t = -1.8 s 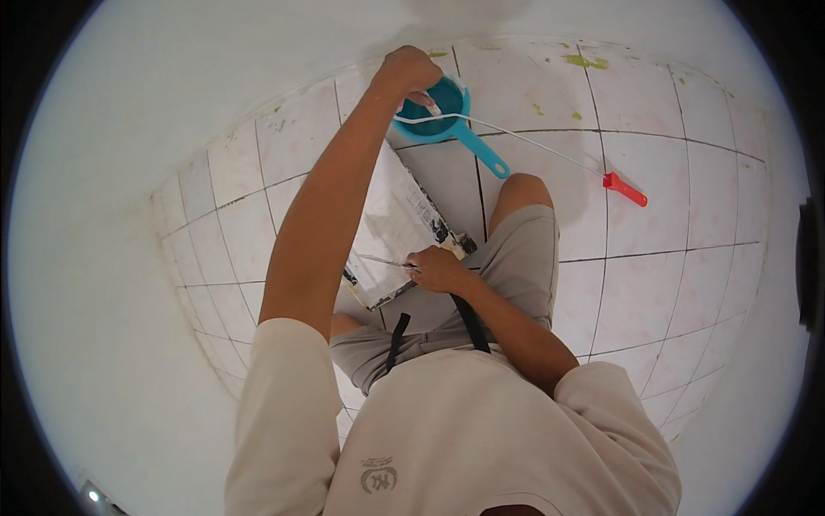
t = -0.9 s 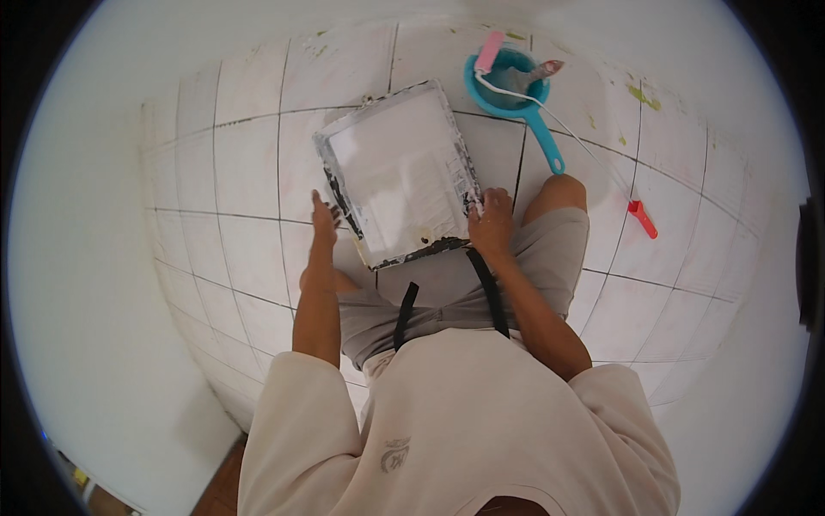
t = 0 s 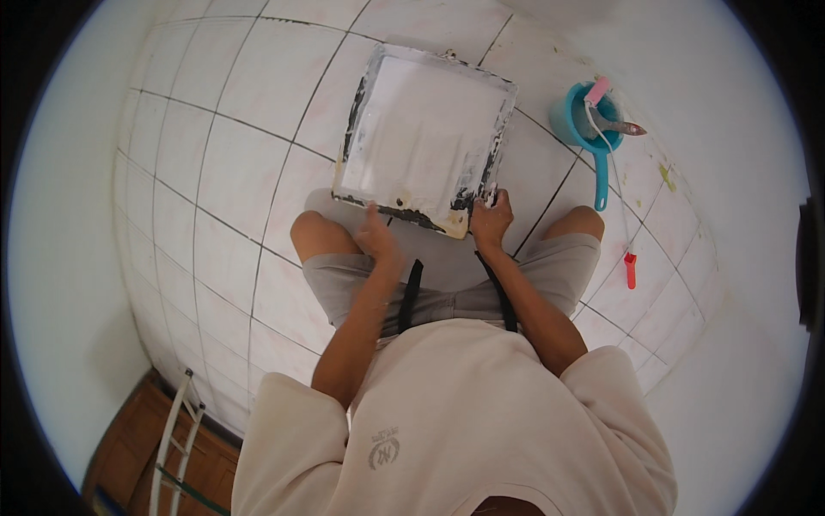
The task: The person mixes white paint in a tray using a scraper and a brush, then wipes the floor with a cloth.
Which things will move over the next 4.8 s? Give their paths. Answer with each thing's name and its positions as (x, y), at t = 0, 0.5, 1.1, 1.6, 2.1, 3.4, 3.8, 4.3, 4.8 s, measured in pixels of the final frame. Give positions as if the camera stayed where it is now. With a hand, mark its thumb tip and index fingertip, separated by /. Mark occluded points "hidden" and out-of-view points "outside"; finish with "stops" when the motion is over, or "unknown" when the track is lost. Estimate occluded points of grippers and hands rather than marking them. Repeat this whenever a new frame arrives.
paint tray with white paint: (425, 139) (403, 135) (411, 136) (419, 137) (421, 142) (417, 130) (418, 130) (422, 126) (417, 122)
metal scraper: (491, 191) (485, 185) (493, 164) (498, 165) (490, 180) (491, 180) (492, 187) (489, 186) (491, 156)
left hand: (362, 198)/(359, 214) (364, 178)/(381, 203) (345, 139)/(339, 167) (339, 172)/(338, 148) (337, 164)/(338, 169) (340, 153)/(324, 146) (341, 160)/(322, 153) (332, 157)/(318, 155) (330, 154)/(321, 154)
right hand: (481, 199)/(489, 196) (475, 201)/(483, 200) (513, 186)/(516, 175) (508, 184)/(511, 178) (505, 188)/(509, 184) (496, 188)/(500, 183) (500, 193)/(505, 188) (499, 189)/(503, 182) (499, 168)/(502, 162)

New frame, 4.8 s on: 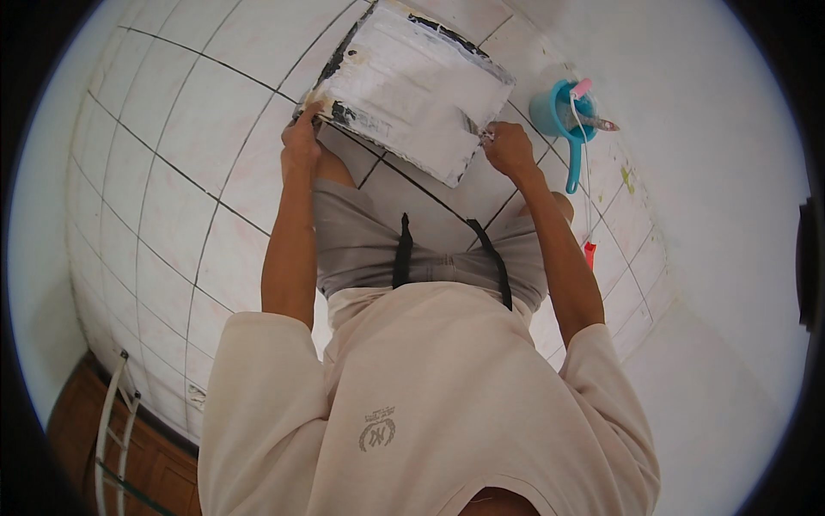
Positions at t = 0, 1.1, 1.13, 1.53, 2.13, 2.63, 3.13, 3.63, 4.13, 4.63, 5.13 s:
metal scraper: (478, 130) (491, 117) (495, 114) (494, 114) (490, 105) (475, 65) (505, 99) (504, 101) (492, 104) (479, 110) (460, 141)
right hand: (485, 142)/(486, 138) (497, 128)/(499, 122) (500, 125)/(502, 118) (505, 120)/(508, 113) (503, 110)/(502, 108) (484, 76)/(483, 66) (514, 106)/(514, 101) (514, 110)/(514, 109) (499, 114)/(497, 111) (491, 127)/(489, 122) (471, 166)/(473, 160)

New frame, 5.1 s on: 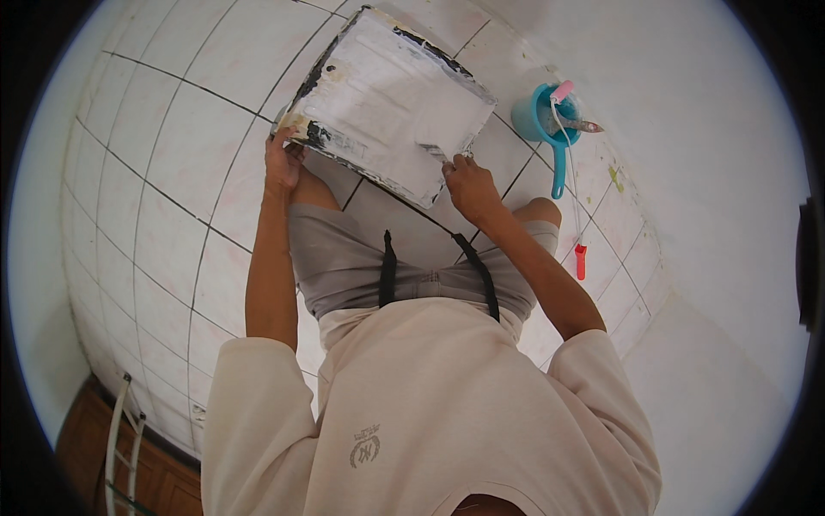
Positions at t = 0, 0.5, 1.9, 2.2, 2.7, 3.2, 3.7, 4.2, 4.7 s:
metal scraper: (440, 155) (437, 165) (428, 174) (437, 187) (424, 185) (440, 183) (441, 169) (447, 159) (457, 150)
left hand: (291, 127)/(287, 126) (292, 126)/(288, 125) (292, 127)/(288, 126) (290, 127)/(288, 127) (292, 127)/(288, 125) (291, 125)/(289, 123) (292, 117)/(295, 114) stops
right hand: (452, 179)/(454, 173) (451, 189)/(450, 181) (443, 202)/(441, 189) (452, 205)/(448, 196) (434, 197)/(433, 187) (454, 189)/(453, 179) (453, 179)/(454, 174) (456, 171)/(456, 164) (465, 160)/(466, 156)

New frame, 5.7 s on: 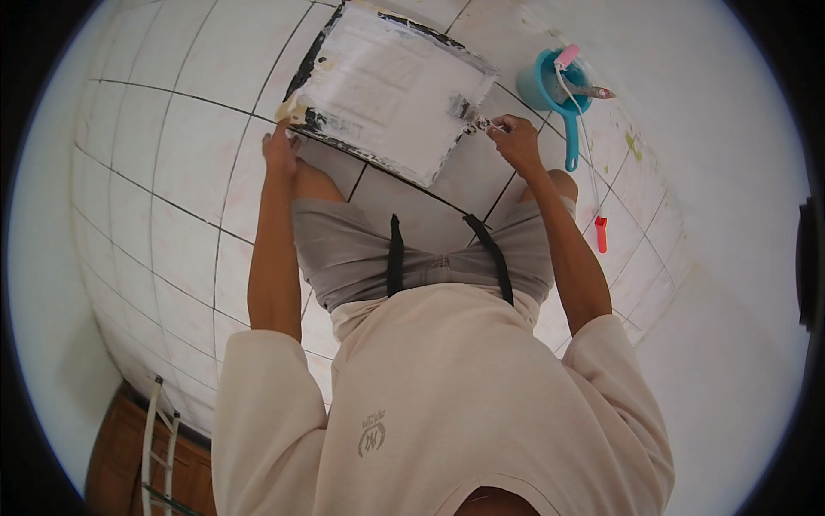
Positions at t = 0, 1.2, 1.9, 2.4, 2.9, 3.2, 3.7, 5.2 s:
white cloth rag: (235, 405) (235, 405) (235, 405) (235, 405) (235, 405) (235, 405) (237, 409) (319, 314)
left hand: (289, 124)/(282, 125) (325, 262)/(309, 255) (328, 290)/(306, 284) (343, 310)/(324, 308) (356, 368)/(346, 375) (301, 390)/(293, 399) (251, 399)/(246, 398) (258, 306)/(247, 282)
right hand: (490, 128)/(494, 122) (559, 246)/(553, 244) (530, 251)/(524, 253) (525, 232)/(528, 231) (493, 215)/(505, 217) (482, 214)/(495, 219) (562, 239)/(574, 251) (309, 307)/(317, 290)

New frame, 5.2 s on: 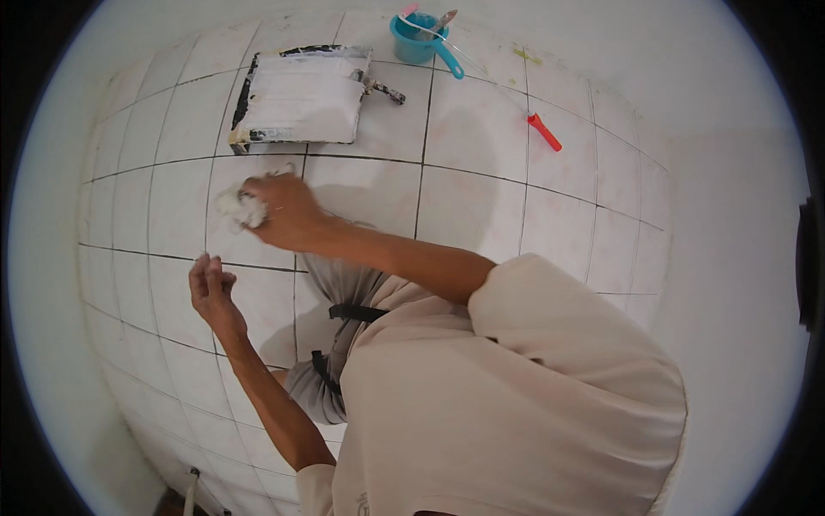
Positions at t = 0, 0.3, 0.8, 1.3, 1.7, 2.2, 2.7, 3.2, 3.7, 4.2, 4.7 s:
paint tray with white paint: (303, 98) (303, 98) (303, 98) (303, 98) (303, 98) (303, 98) (303, 98) (303, 98) (302, 102) (248, 133) (219, 175)
metal scraper: (379, 88) (379, 88) (379, 88) (379, 88) (379, 88) (379, 88) (379, 88) (378, 88) (378, 82) (325, 99) (275, 135)
white cloth rag: (245, 206) (368, 165) (397, 181) (376, 168) (376, 189) (373, 187) (383, 206) (429, 200) stops
left hand: (214, 264)/(207, 254) (210, 365)/(206, 363) (268, 393)/(268, 392) (280, 387)/(281, 387) (287, 386)/(288, 387) (294, 395)/(295, 396) (228, 306)/(222, 306) (257, 166)/(269, 175) (273, 139)/(279, 135) (229, 180)/(235, 171) (199, 223)/(206, 213)
right hand: (247, 227)/(249, 204) (385, 198)/(392, 148) (414, 191)/(434, 158) (385, 167)/(379, 139) (389, 199)/(375, 192) (398, 176)/(413, 152) (390, 208)/(375, 186) (394, 111)/(401, 90) (401, 107)/(404, 101) (355, 112)/(356, 101) (299, 137)/(293, 127)

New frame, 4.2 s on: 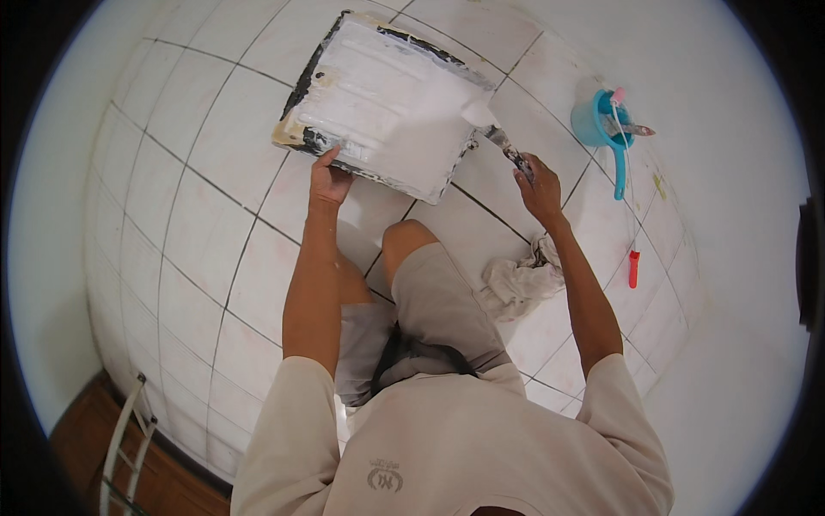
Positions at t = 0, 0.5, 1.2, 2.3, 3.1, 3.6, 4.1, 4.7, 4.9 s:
paint tray with white paint: (387, 106) (326, 136) (320, 151) (320, 157) stops
metal scraper: (503, 142) (431, 144) (420, 171) (410, 188) (397, 203) (406, 189) (418, 156) (420, 136) (415, 139)
left hand: (337, 146)/(345, 135) (276, 174)/(287, 162) (287, 192)/(291, 175) (274, 192)/(288, 168) stops
right hand: (517, 171)/(522, 156) (449, 158)/(447, 140) (442, 188)/(437, 171) (432, 200)/(426, 181) (416, 216)/(412, 197) (423, 207)/(417, 188) (439, 171)/(435, 154) (442, 149)/(435, 133) (440, 146)/(432, 131)

